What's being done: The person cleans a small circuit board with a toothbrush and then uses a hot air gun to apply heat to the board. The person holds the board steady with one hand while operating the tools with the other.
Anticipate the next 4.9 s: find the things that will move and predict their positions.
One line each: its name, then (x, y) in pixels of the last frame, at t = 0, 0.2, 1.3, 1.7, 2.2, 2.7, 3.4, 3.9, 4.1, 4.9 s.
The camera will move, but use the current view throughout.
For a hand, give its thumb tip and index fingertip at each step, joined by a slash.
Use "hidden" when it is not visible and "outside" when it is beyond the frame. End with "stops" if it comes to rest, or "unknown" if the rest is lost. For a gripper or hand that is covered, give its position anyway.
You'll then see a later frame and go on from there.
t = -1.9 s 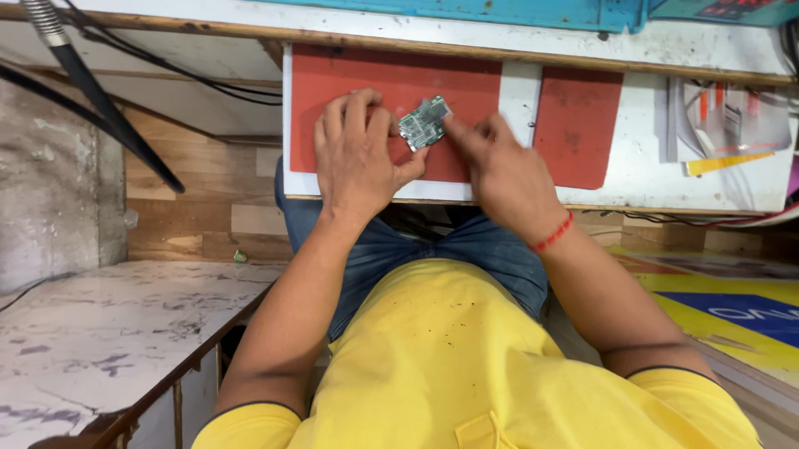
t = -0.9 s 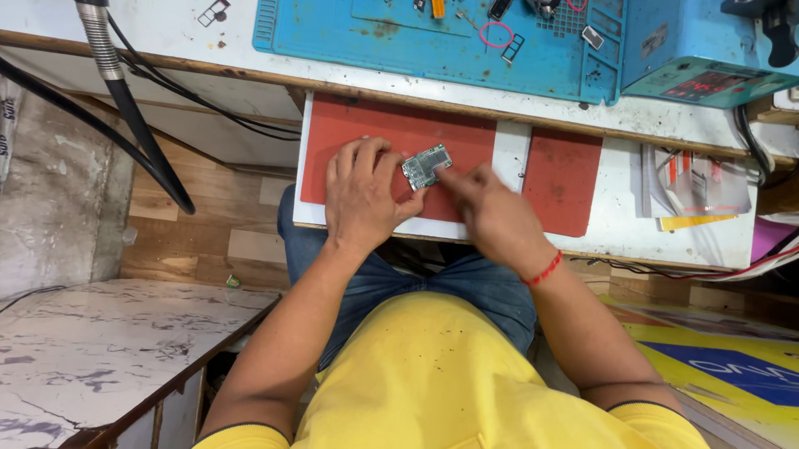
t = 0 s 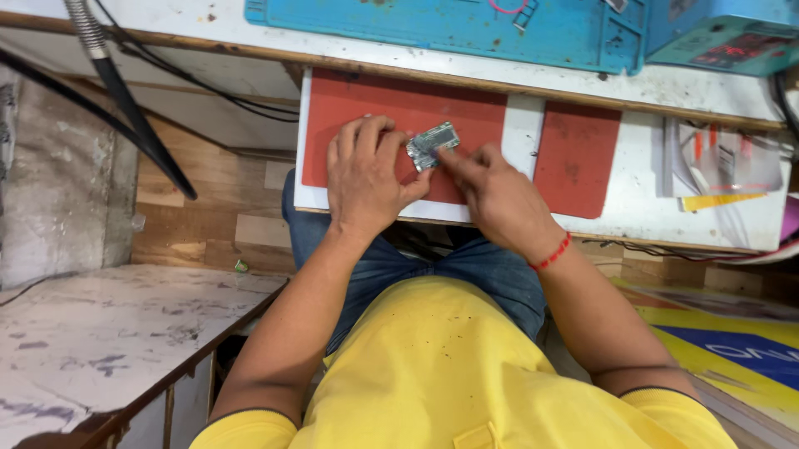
small green circuit board: (432, 146) (433, 146) (433, 147) (433, 149) (433, 150) (434, 148) (450, 127) (440, 139) (436, 148) (435, 156)
purple and teal toothbrush: (433, 150) (436, 154) (439, 150) (438, 171) (429, 166) (435, 161) (432, 168) (454, 166) (459, 148) (444, 168)
right hand: (463, 179)/(443, 147) (468, 182)/(447, 149) (464, 179)/(448, 149) (465, 198)/(445, 166) (474, 193)/(449, 158) (467, 186)/(447, 155) (465, 198)/(442, 163) (480, 195)/(468, 166) (480, 190)/(460, 155) (484, 200)/(459, 162)

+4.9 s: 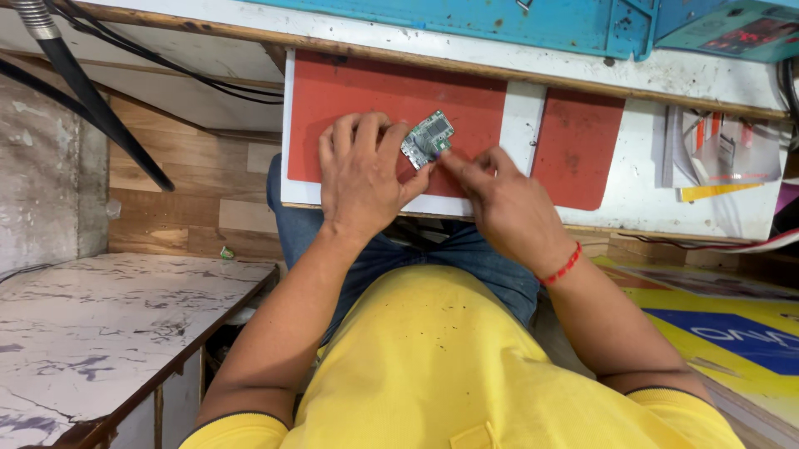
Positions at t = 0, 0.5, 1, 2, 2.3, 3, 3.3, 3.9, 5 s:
small green circuit board: (427, 138) (424, 138) (422, 136) (426, 135) (426, 132) (419, 130) (417, 132) (419, 131) (423, 118)
purple and teal toothbrush: (436, 151) (445, 133) (440, 128) (428, 147) (435, 142) (417, 146) (414, 128) (424, 140) (437, 143)
left hand: (425, 168)/(403, 130) (423, 163)/(399, 129) (420, 162)/(396, 132) (418, 165)/(400, 122) (420, 160)/(400, 123) (415, 160)/(395, 120) (410, 164)/(388, 120) (412, 163)/(394, 125) (418, 160)/(395, 126)
right hand: (478, 185)/(452, 144) (472, 170)/(452, 132) (471, 169)/(445, 129) (466, 179)/(443, 145) (474, 172)/(451, 138) (457, 178)/(432, 142) (454, 172)/(424, 138) (455, 174)/(430, 139) (468, 170)/(447, 137)

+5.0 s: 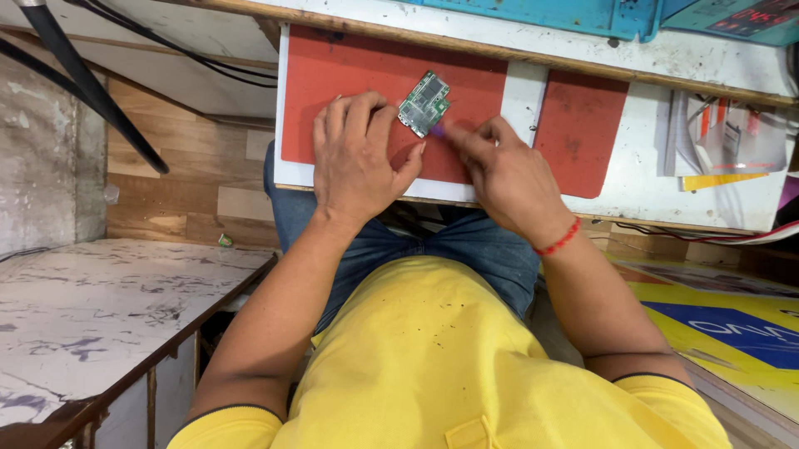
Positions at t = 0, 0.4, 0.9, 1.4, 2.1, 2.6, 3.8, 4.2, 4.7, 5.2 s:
small green circuit board: (423, 104) (422, 94) (429, 85) (427, 122) (431, 123) (426, 122) (427, 119) (428, 122) stops
purple and teal toothbrush: (437, 130) (431, 126) (463, 99) (445, 115) (438, 134) (424, 141) (431, 129) (455, 104) (452, 118) (442, 123)
left hand: (418, 148)/(395, 112) (432, 148)/(391, 109) (437, 117)/(400, 89) (421, 150)/(399, 114) (422, 148)/(399, 117) (419, 149)/(396, 116) (419, 149)/(402, 107) (420, 150)/(402, 114) stops
right hand: (468, 158)/(447, 123) (466, 160)/(440, 120) (484, 133)/(465, 97) (476, 154)/(452, 115) (484, 165)/(453, 123) (472, 173)/(441, 133) (463, 164)/(440, 126) (479, 151)/(457, 109) (482, 161)/(459, 118) (472, 165)/(446, 124)

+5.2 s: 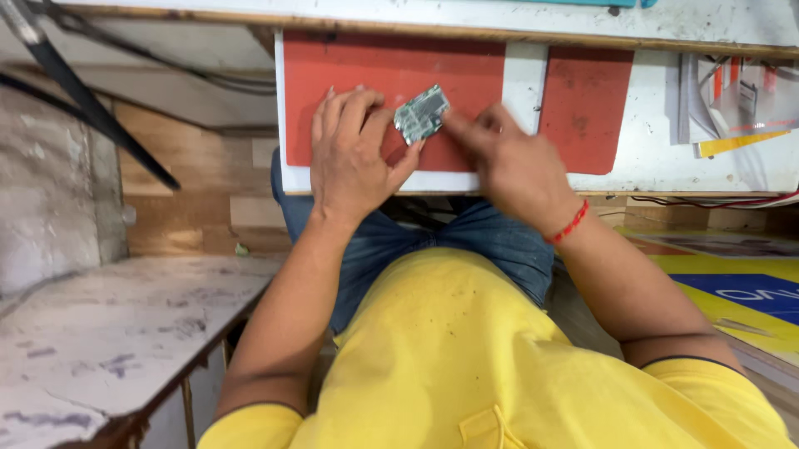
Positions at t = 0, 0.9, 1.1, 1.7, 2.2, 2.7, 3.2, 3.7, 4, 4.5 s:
purple and teal toothbrush: (441, 112) (446, 105) (437, 118) (434, 95) (436, 90) (440, 92) (446, 96) (449, 90) (444, 101) (440, 108)
right hand: (475, 151)/(445, 112) (475, 145)/(448, 109) (475, 151)/(449, 115) (464, 139)/(441, 103) (466, 141)/(438, 104) (468, 141)/(442, 100) (476, 144)/(448, 106) (477, 139)/(452, 101) (472, 148)/(444, 112) (470, 148)/(440, 111)

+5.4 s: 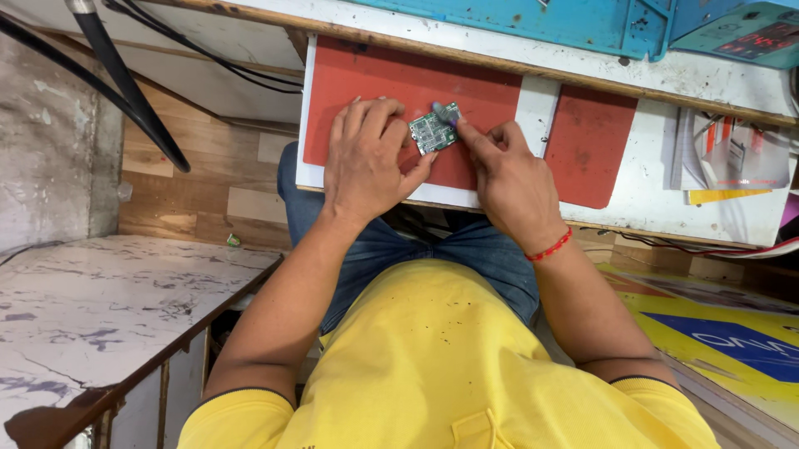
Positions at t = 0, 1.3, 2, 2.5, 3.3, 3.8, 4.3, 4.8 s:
purple and teal toothbrush: (453, 121) (450, 120) (459, 110) (436, 119) (460, 122) (584, 134) (581, 129) (588, 141)
black hot air gun: hidden hidden hidden hidden hidden hidden outside (372, 152)
left hand: (427, 157)/(401, 144) (427, 155)/(409, 119) (427, 155)/(408, 118) (427, 155)/(406, 114) (433, 154)/(414, 116) unknown
right hand: (470, 163)/(454, 129) (473, 161)/(451, 126) (476, 158)/(457, 122) (471, 161)/(446, 125) (485, 154)/(475, 122) (589, 138)/(614, 122) (589, 143)/(618, 116) (440, 186)/(456, 131)

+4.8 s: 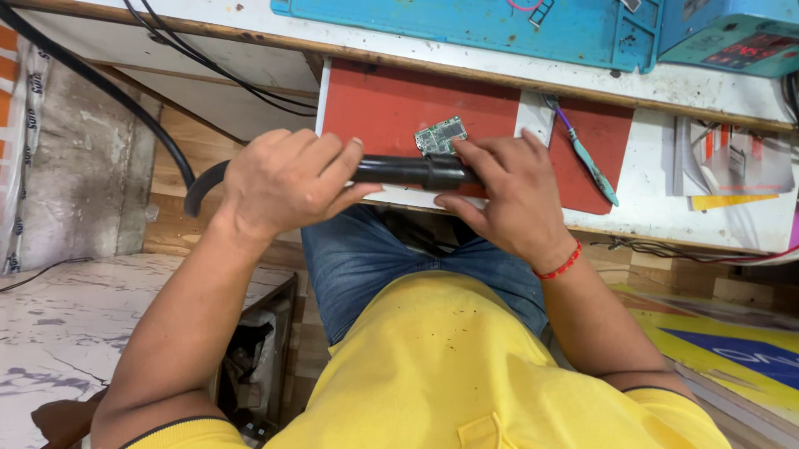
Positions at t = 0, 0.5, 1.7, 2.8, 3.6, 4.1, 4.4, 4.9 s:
black hot air gun: (381, 170) (390, 204) (353, 176) (343, 164) (347, 167) (355, 172) stops
left hand: (377, 180)/(351, 141) (429, 226)/(409, 183) (395, 156)/(393, 147) (372, 137)/(372, 131) (384, 145)/(381, 137) (398, 160)/(395, 146) (401, 159)/(394, 145) (392, 151)/(387, 140)
right hand: (445, 202)/(459, 150) (431, 210)/(437, 176) (467, 155)/(458, 123) (473, 150)/(465, 120) (470, 154)/(460, 123) (469, 153)/(459, 122) stops

